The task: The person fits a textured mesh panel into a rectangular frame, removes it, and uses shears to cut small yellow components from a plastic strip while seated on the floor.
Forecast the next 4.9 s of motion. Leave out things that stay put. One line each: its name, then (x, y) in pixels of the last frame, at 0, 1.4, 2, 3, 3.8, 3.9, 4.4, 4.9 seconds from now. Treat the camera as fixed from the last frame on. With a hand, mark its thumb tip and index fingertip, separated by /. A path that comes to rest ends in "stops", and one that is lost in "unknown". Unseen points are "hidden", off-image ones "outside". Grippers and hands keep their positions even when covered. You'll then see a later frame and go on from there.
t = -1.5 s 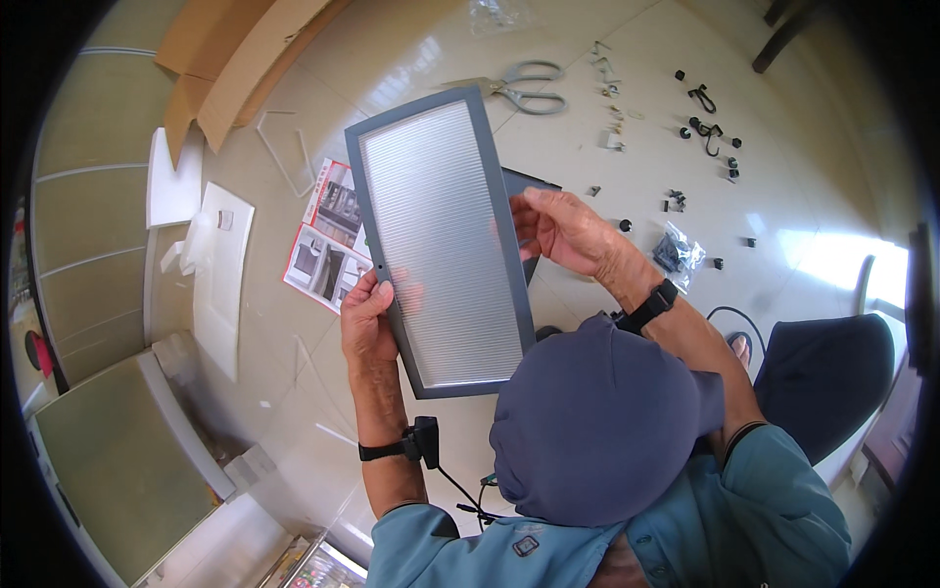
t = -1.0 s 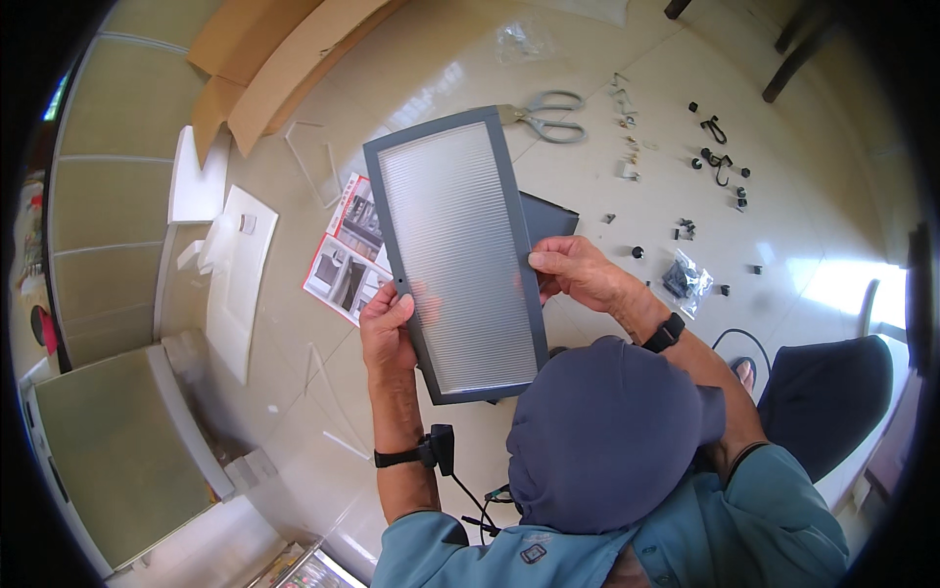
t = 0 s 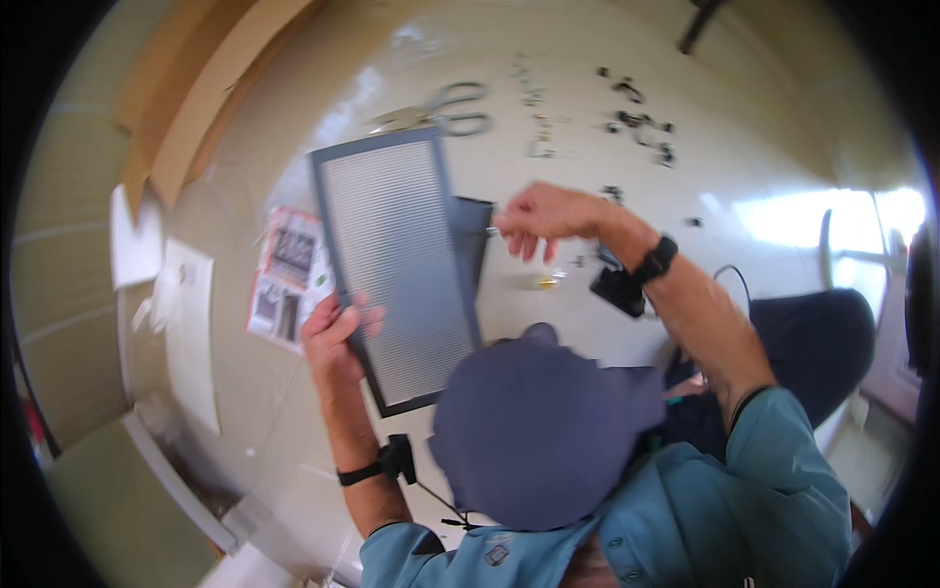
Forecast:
gray-framed ribbed translucent panel: (397, 268) (350, 253) (285, 305) (526, 225) (468, 248) (429, 265) (340, 332) (319, 381)
left hand: (351, 311)/(350, 287) (236, 323)/(234, 285) (165, 352)/(178, 318) (381, 266)/(377, 246) (371, 300)/(360, 284) (343, 316)/(331, 302) (289, 374)/(273, 367) (285, 422)/(269, 419)
right hand: (497, 220)/(510, 236) (609, 215)/(608, 218) (613, 207)/(613, 212) (644, 180)/(644, 191) (645, 174)/(643, 184) (647, 173)/(645, 183) (619, 150)/(620, 155) (512, 209)/(513, 205)

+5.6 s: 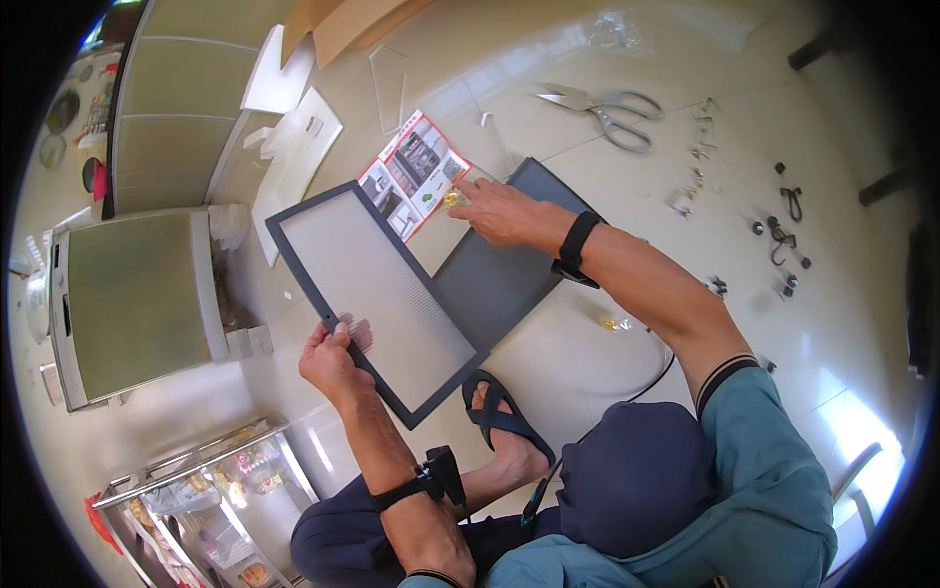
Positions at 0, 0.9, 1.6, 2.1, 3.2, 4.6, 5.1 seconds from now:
gray-framed ribbed translucent panel: (374, 300) (497, 274) (528, 253) (539, 262) stops
small gold knob: (452, 197) (555, 165) (650, 202) (687, 266) (751, 330) (784, 342) (779, 340)
small clear plastic bag: (455, 197) (560, 168) (658, 216) (699, 275) (757, 346) (800, 363) (796, 358)
left hand: (341, 325)/(332, 314) (457, 299)/(455, 284) (496, 277)/(484, 272) (583, 238)/(580, 231) (759, 328)/(759, 317) (769, 331)/(777, 305) (767, 322)/(769, 300)
right hand: (479, 221)/(469, 216) (570, 157)/(554, 158) (671, 199)/(648, 193) (686, 269)/(681, 251) (768, 336)/(767, 325) (786, 355)/(794, 344) (780, 353)/(786, 343)

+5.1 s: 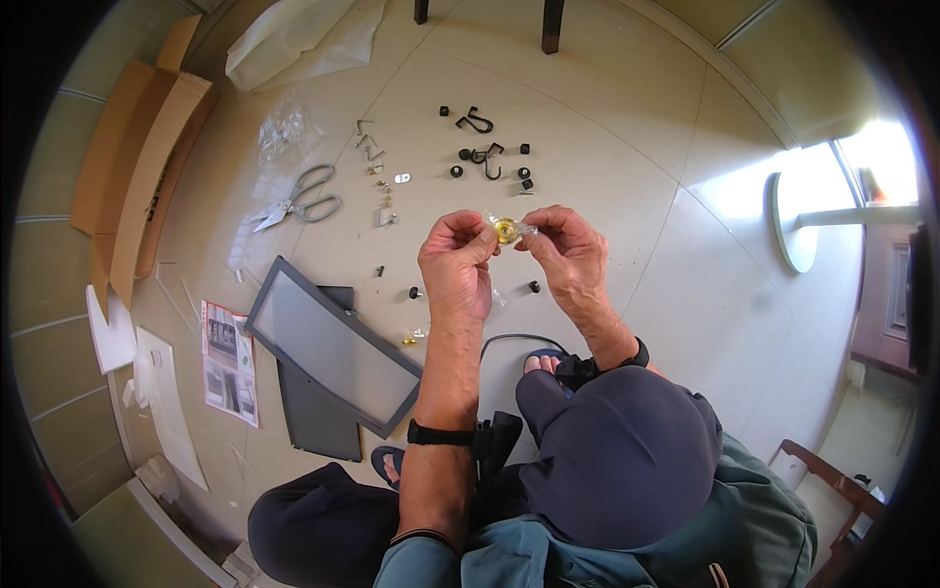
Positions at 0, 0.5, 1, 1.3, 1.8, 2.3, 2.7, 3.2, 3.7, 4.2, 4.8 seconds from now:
small gold knob: (505, 231) (508, 232) (505, 230) (523, 219) (515, 227) (515, 229) (530, 215) (521, 224) (521, 232) stops
small clear plastic bag: (510, 229) (508, 231) (507, 227) (522, 219) (519, 224) (515, 228) (531, 214) (523, 224) (520, 231) stops
left hand: (490, 230)/(474, 215) (493, 229)/(478, 216) (487, 224)/(474, 212) (492, 221)/(493, 209) (499, 224)/(497, 220) (493, 220)/(493, 208) (519, 225)/(510, 202) (519, 228)/(507, 209) (521, 233)/(510, 215) (506, 224)/(501, 213) (501, 228)/(502, 228)
right hand: (528, 236)/(525, 224) (524, 236)/(523, 227) (530, 227)/(530, 229) (543, 216)/(536, 232) (540, 219)/(538, 236) (530, 226)/(533, 230) (544, 218)/(542, 216) (536, 226)/(536, 211) (535, 236)/(537, 227) (529, 243)/(531, 230) (530, 238)/(531, 234)

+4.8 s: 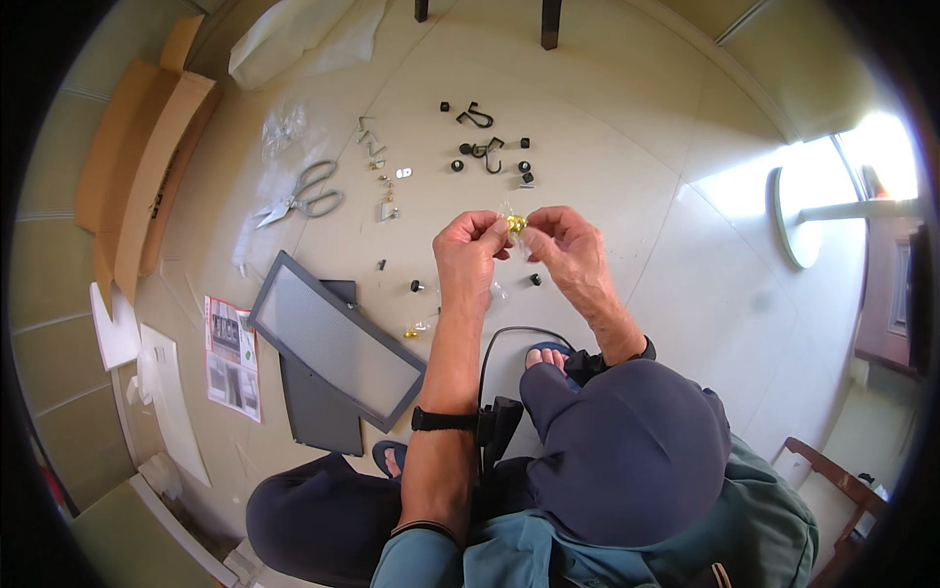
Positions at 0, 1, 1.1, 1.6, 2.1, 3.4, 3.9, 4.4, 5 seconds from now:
small gold knob: (515, 225) (396, 249) (363, 265) (340, 308) (345, 310) (354, 278) (444, 265) (448, 232) hidden
small clear plastic bag: (517, 228) (396, 252) (365, 268) (340, 310) (344, 312) (355, 280) (442, 260) (449, 223) (454, 224)
gray-handled metal shears: (292, 201) (292, 201) (292, 201) (283, 203) (278, 210) (387, 220) (430, 216) (501, 192) (485, 238)
left hand: (502, 219)/(503, 220) (383, 248)/(386, 251) (349, 266)/(352, 269) (326, 308)/(324, 310) (331, 310)/(330, 312) (336, 277)/(342, 279) (431, 241)/(430, 238) (441, 222)/(439, 220) (447, 231)/(444, 222)
right hand: (531, 229)/(532, 225) (428, 216)/(417, 210) (387, 202)/(372, 195) (331, 209)/(331, 202) (302, 228)/(301, 207) (404, 254)/(396, 228) (448, 250)/(435, 215) (488, 230)/(491, 189) (495, 285)/(492, 238)

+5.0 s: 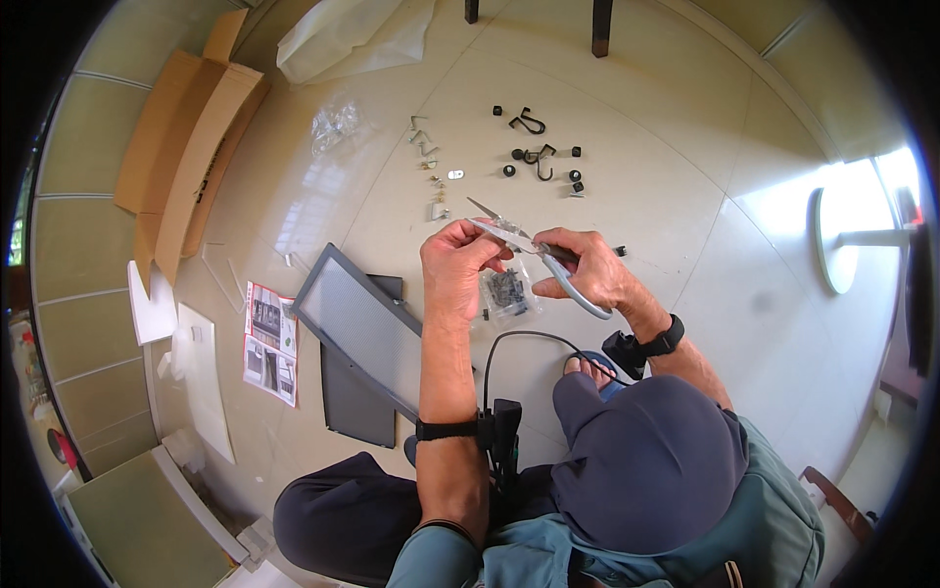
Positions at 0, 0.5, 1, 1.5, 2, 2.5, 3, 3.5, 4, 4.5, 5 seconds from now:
small gold knob: hidden hidden (513, 239) (514, 232) (521, 237) (533, 235) (537, 233) (533, 245) (545, 261) (546, 263) (551, 275)
small clear plastic bag: (504, 231) (506, 226) (515, 229) (517, 227) (528, 230) (538, 231) (545, 225) (534, 237) (527, 260) (521, 262) (516, 263)
gray-handled metal shears: (535, 248) (539, 251) (609, 231) (661, 221) stops
left hand: (497, 237)/(494, 228) (495, 240)/(495, 234) (508, 234)/(506, 228) (501, 230)/(507, 214) (501, 224)/(507, 228) (519, 225)/(522, 234) (526, 236)/(533, 243) (515, 248)/(515, 245) (532, 253)/(531, 262) (537, 251)/(542, 261) (504, 235)/(508, 243)
right hand: (540, 293)/(540, 246) (544, 286)/(545, 250) (602, 263)/(616, 226) (666, 251)/(679, 225) (541, 248)/(529, 232) (540, 241)/(536, 228) (545, 243)/(538, 230) (539, 256)/(536, 236) (539, 272)/(545, 258) (542, 274)/(547, 263) (554, 277)/(553, 276)

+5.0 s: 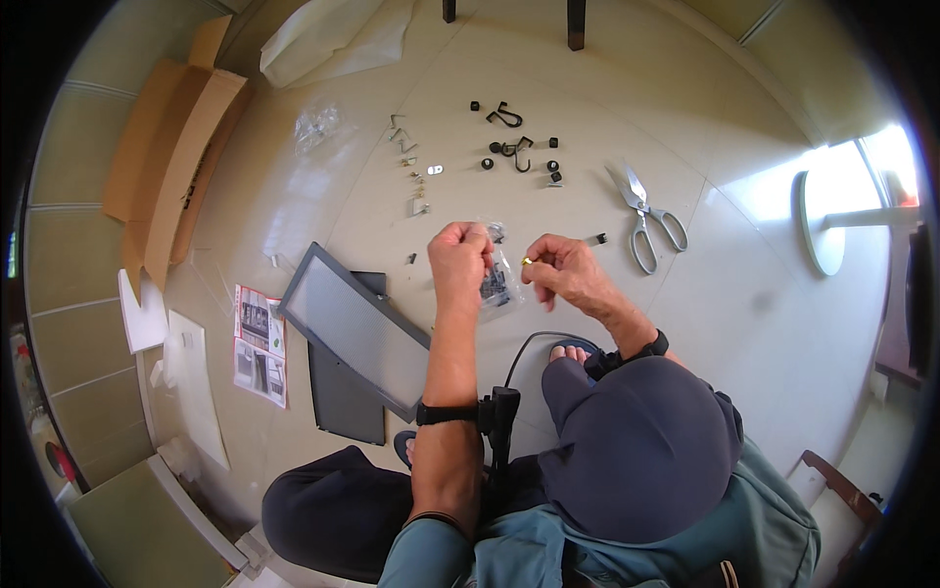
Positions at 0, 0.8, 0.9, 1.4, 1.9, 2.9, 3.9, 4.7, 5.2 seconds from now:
gray-framed ribbed translucent panel: (363, 332) (363, 332) (363, 332) (362, 334) (361, 336) (350, 309) (403, 275) (479, 244) (487, 246)
small gold knob: (526, 263) (588, 246) (595, 245) (566, 237) (560, 235) (523, 245) (417, 273) (483, 245) (492, 247)
small clear plastic bag: (489, 253) (382, 251) (371, 251) (322, 252) stops
left hand: (478, 227)/(482, 235) (379, 241)/(367, 230) (363, 246)/(354, 236) (341, 363)/(331, 367) (346, 363)/(342, 357) (358, 305)/(354, 296) (396, 285)/(391, 267) (478, 274)/(474, 245) (485, 275)/(483, 247)
right hand: (529, 265)/(528, 264) (587, 253)/(591, 242) (590, 250)/(593, 238) (563, 243)/(566, 230) (554, 243)/(557, 229) (523, 248)/(520, 241) (429, 287)/(423, 264) (484, 257)/(494, 238) (493, 258)/(499, 238)

